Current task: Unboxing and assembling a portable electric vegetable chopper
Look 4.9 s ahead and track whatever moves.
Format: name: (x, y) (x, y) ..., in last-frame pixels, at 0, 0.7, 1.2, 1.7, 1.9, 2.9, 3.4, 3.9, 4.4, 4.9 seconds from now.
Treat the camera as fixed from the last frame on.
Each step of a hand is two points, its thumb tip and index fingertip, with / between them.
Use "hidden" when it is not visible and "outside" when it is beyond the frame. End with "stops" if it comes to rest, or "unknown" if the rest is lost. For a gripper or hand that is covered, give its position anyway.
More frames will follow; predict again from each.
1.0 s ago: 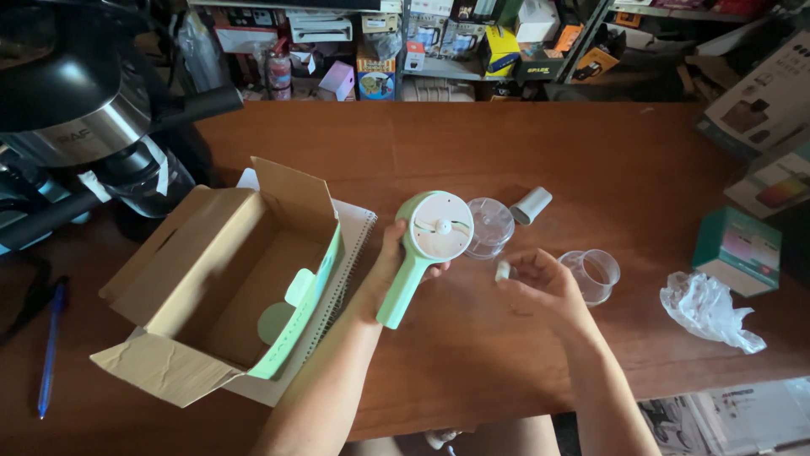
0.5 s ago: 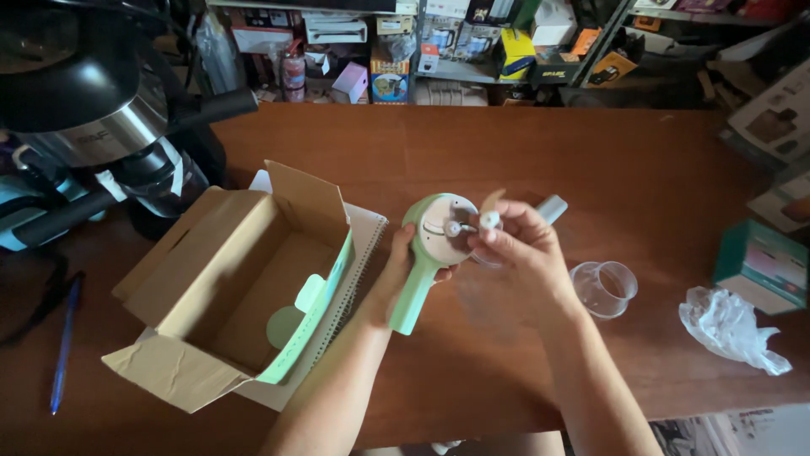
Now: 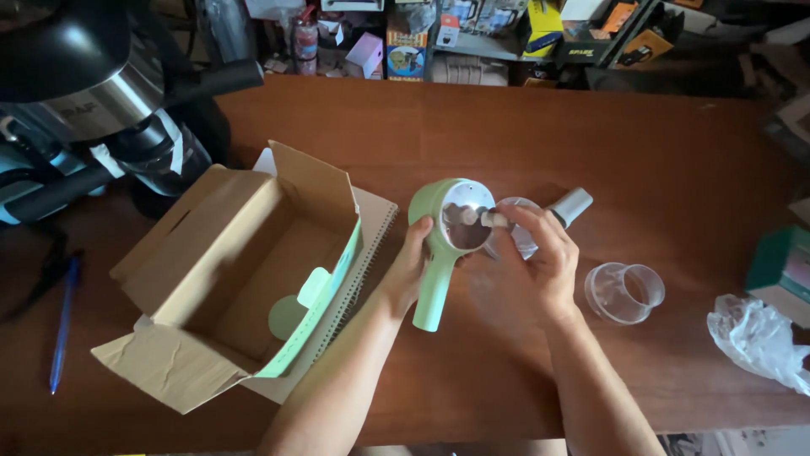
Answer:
small white blade attachment: (492, 219) (516, 209) (497, 217) (488, 220) (487, 220) (480, 219) (477, 218) (477, 217) stops
left hand: (431, 205)/(463, 219) (432, 207)/(461, 212) (436, 210)/(460, 212) (445, 202)/(458, 202) (448, 205)/(458, 202) (447, 205)/(459, 204) (438, 201)/(461, 205) (433, 208)/(461, 217) (421, 200)/(460, 221) (415, 204)/(448, 208)
right hand: (493, 229)/(500, 206) (519, 215)/(521, 195) (499, 229)/(508, 207) (495, 228)/(495, 212) (491, 229)/(494, 207) (483, 230)/(492, 221) (507, 232)/(491, 220) (497, 229)/(488, 216) (514, 222)/(508, 206) (479, 251)/(515, 189)

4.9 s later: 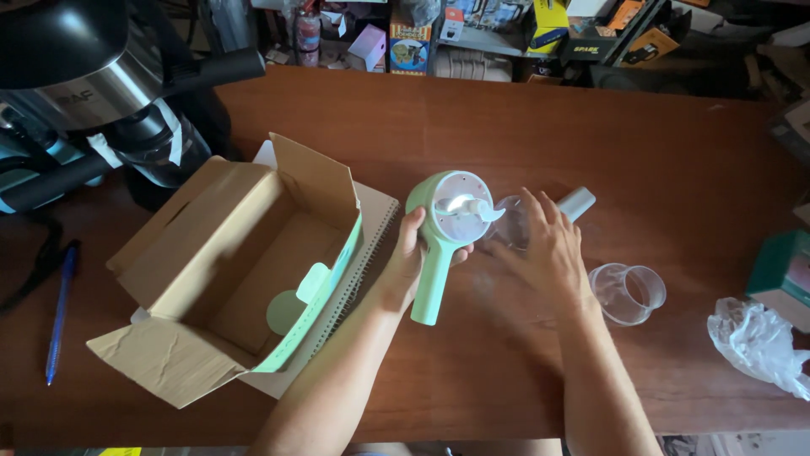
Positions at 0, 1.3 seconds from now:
left hand: (420, 200)/(453, 205) (461, 201)/(481, 201)
right hand: (483, 249)/(521, 187) (478, 267)/(507, 197)

